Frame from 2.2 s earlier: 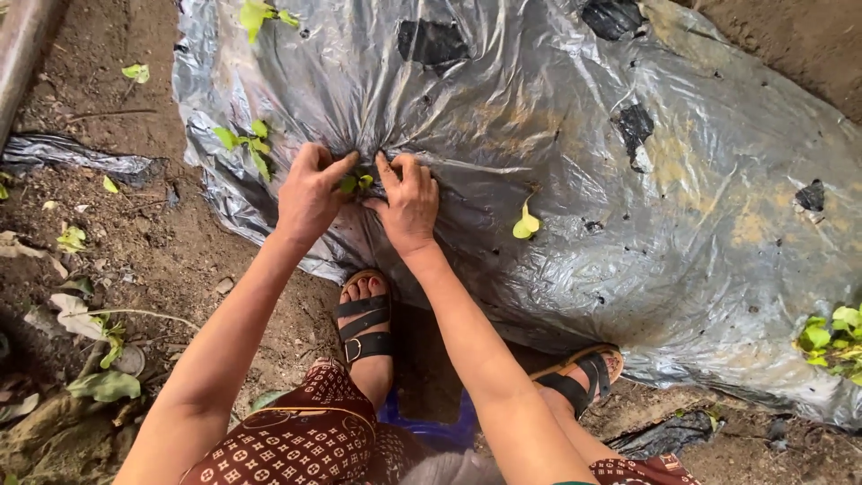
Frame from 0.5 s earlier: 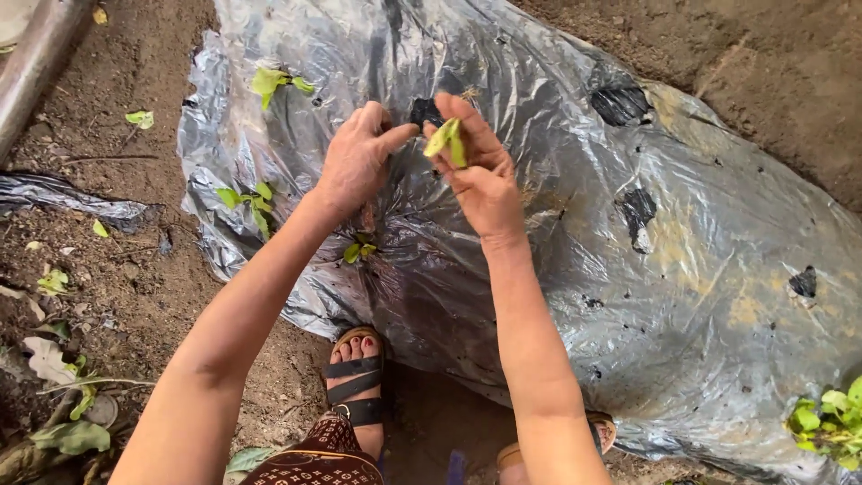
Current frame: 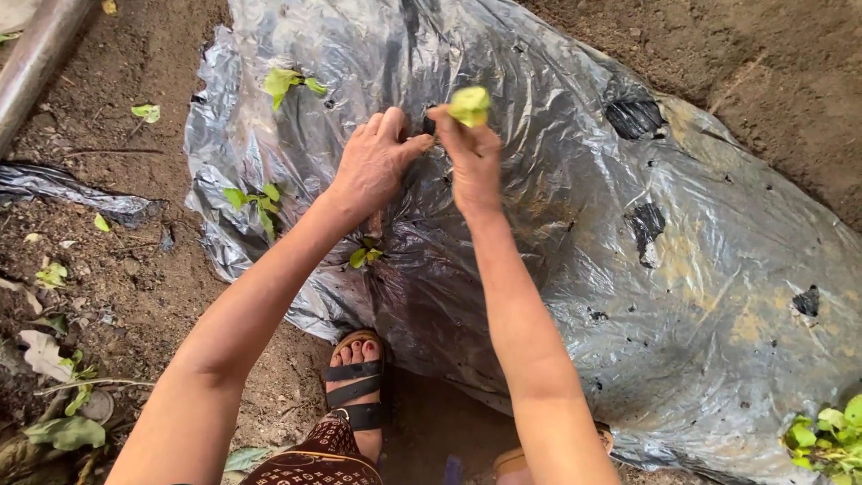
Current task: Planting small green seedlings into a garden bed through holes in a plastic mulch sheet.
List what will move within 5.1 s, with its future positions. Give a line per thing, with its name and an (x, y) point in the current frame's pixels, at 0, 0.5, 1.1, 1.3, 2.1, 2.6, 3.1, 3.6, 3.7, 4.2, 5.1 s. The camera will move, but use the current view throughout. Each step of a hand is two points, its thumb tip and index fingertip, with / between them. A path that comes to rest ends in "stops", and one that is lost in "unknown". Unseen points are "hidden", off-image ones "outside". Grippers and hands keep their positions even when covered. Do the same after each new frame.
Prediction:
small pale green seedling: (469, 106) (470, 87) (468, 89) (464, 90) (459, 97) (443, 105) (437, 118) (429, 143) (420, 139) stops
left hand: (414, 144)/(424, 147) (414, 161)/(424, 141) (400, 163)/(413, 144) (403, 166)/(409, 151) (410, 153)/(406, 160) (426, 125)/(430, 97) (426, 120)/(427, 117) (411, 136)/(418, 134) (407, 138)/(414, 128) (406, 136)/(410, 123) (432, 270)/(446, 249)
right hand: (448, 122)/(447, 111) (449, 108)/(433, 100) (449, 106)/(431, 97) (447, 107)/(427, 92) (438, 118)/(429, 92) (427, 125)/(426, 92) (442, 152)/(442, 134) (423, 164)/(438, 125) (420, 160)/(436, 121) (428, 152)/(440, 132) outside

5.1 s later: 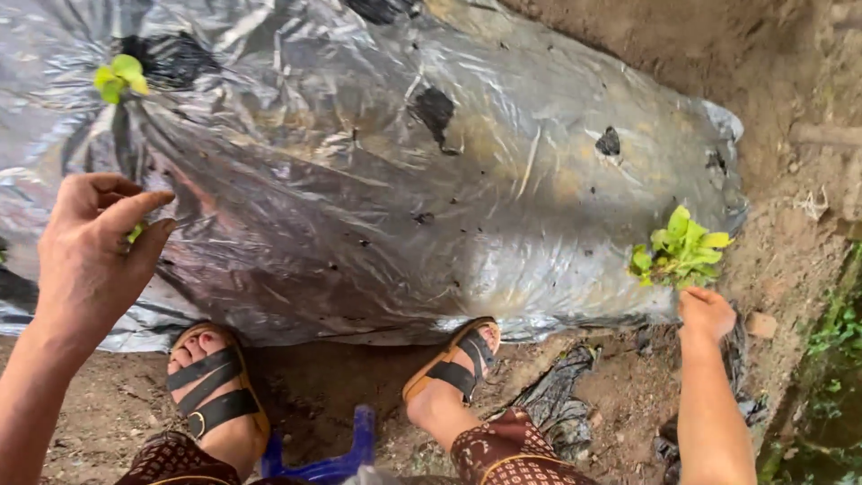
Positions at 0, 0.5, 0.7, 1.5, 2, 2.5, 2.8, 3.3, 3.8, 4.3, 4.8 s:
larger leafy green seedling: hidden (638, 264) (657, 254) (413, 198) outside outside outside outside outside outside outside
left hand: (165, 226)/(166, 196) (258, 244)/(266, 223) (259, 248)/(265, 228) (327, 243)/(328, 227) outside outside outside outside outside outside outside
right hand: (674, 290)/(678, 289) (638, 281)/(646, 270) (655, 260)/(654, 260) (397, 223)/(403, 202) outside outside outside outside outside outside outside

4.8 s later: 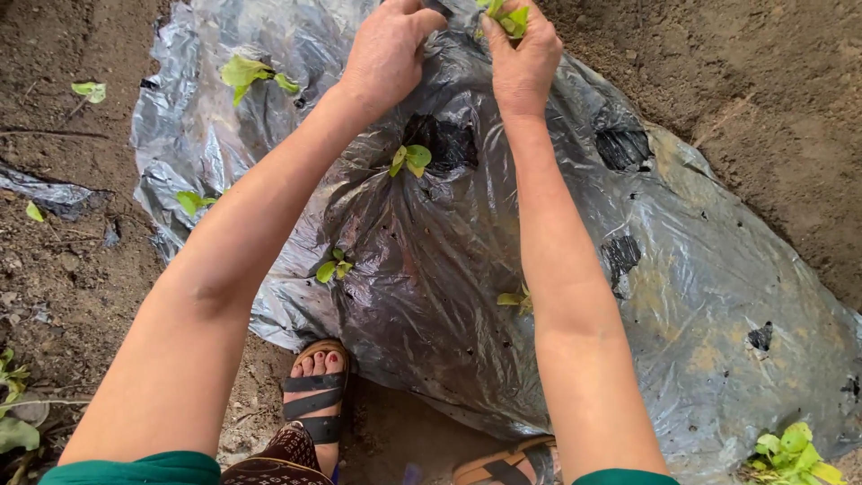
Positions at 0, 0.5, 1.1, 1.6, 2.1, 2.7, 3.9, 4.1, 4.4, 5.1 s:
larger leafy green seedling: (505, 18) (495, 13) (518, 14) (525, 14) (531, 14) (533, 17) (485, 27) (492, 25) (509, 43) (495, 40)
left hand: (412, 45)/(439, 26) (405, 38)/(432, 26) (461, 58)/(459, 52) (446, 49)/(457, 46) (449, 43)/(458, 38) (439, 43)/(448, 39) (461, 43)/(475, 21) (465, 45)/(469, 32) (490, 53)/(489, 10) (463, 51)/(462, 37)
right hand: (483, 19)/(493, 20) (472, 13)/(491, 20) (500, 12)/outside (499, 19)/(509, 16) (508, 20)/(514, 17) (502, 17)/(511, 12) (474, 56)/(470, 29) (543, 12)/outside (501, 8)/(514, 25) (476, 6)/(466, 11)

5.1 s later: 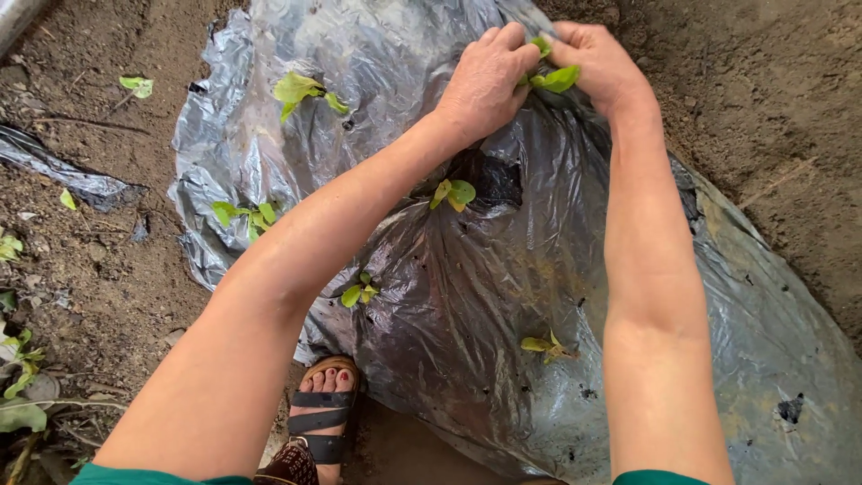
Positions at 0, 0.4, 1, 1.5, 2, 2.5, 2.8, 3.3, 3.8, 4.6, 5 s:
larger leafy green seedling: (550, 73) (551, 75) (518, 60) (518, 60) (518, 60) (518, 60) (518, 60) (518, 60) hidden hidden hidden
small yellowish green seedling: (547, 348) (547, 348) (547, 348) (547, 348) (547, 348) (547, 348) (547, 348) (547, 348) (615, 457) outside (532, 453)
left hand: (518, 84)/(520, 71) (517, 85)/(523, 69) (541, 168)/(564, 153) (552, 252)/(564, 184) (559, 94)/(574, 69) (524, 100)/(533, 98) (529, 86)/(544, 72) (535, 300)/(573, 272) (560, 383)/(565, 375) (474, 451)/(488, 441) (443, 409)/(453, 400)
right hand: (539, 40)/(527, 43) (586, 20)/(549, 51) (612, 156)/(623, 126) (564, 96)/(572, 66) (547, 49)/(549, 25) (574, 46)/(592, 21) (660, 150)/(673, 143) (631, 313)/(663, 279) outside outside (514, 462)/(515, 450)

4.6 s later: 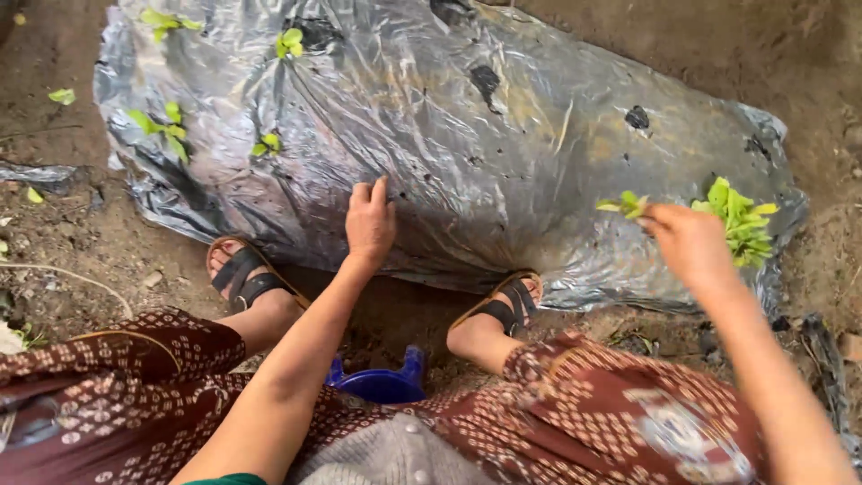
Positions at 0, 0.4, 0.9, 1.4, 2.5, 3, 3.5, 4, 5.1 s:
small yellowish green seedling: (625, 205) (401, 138) (370, 137) (367, 138) (364, 138) (361, 138) (360, 138) (357, 145) (361, 172)
left hand: (394, 207)/(390, 181) (366, 204)/(357, 173) (367, 208)/(361, 179) (369, 210)/(361, 178) (369, 198)/(360, 186) (360, 186)/(358, 189) (356, 192)/(356, 194) (353, 195)/(357, 190) (356, 174)/(356, 171)
right hand: (640, 224)/(635, 218) (396, 157)/(398, 158) (366, 150)/(363, 154) (363, 151)/(358, 151) (360, 148)/(355, 154) (353, 147)/(354, 154) (353, 149)/(355, 154) (356, 156)/(353, 157) (362, 198)/(377, 166)

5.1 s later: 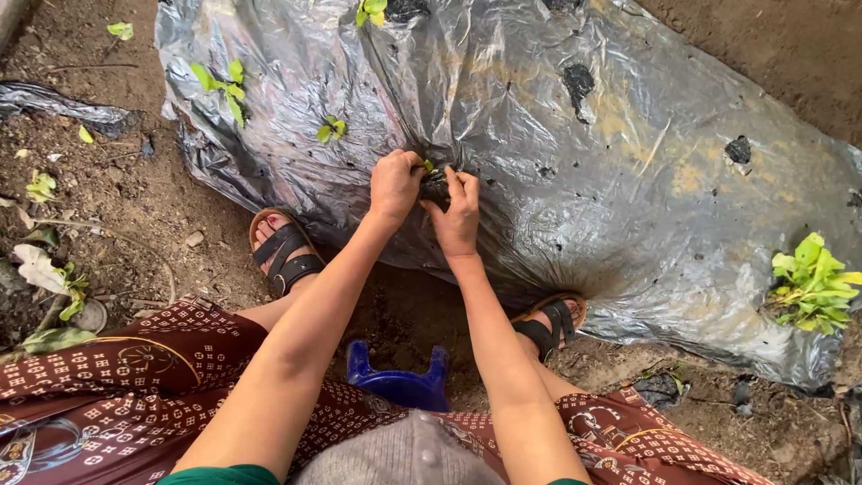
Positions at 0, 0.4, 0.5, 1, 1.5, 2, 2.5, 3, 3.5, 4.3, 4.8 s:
left hand: (423, 170)/(423, 167) (417, 189)/(414, 146) (416, 189)/(413, 149) (396, 171)/(430, 137) (394, 199)/(405, 166) (407, 167)/(430, 160) (405, 191)/(424, 147) (395, 187)/(415, 156) (470, 99)/(457, 42) (561, 8)/outside outside
right hand: (426, 199)/(449, 168) (429, 195)/(452, 159) (429, 194)/(453, 158) (428, 200)/(447, 142) (423, 218)/(437, 191) (442, 199)/(446, 160) (426, 205)/(446, 149) (429, 208)/(448, 164) (594, 244)/(583, 208) (653, 168)/(684, 142) (692, 154)/(722, 135)

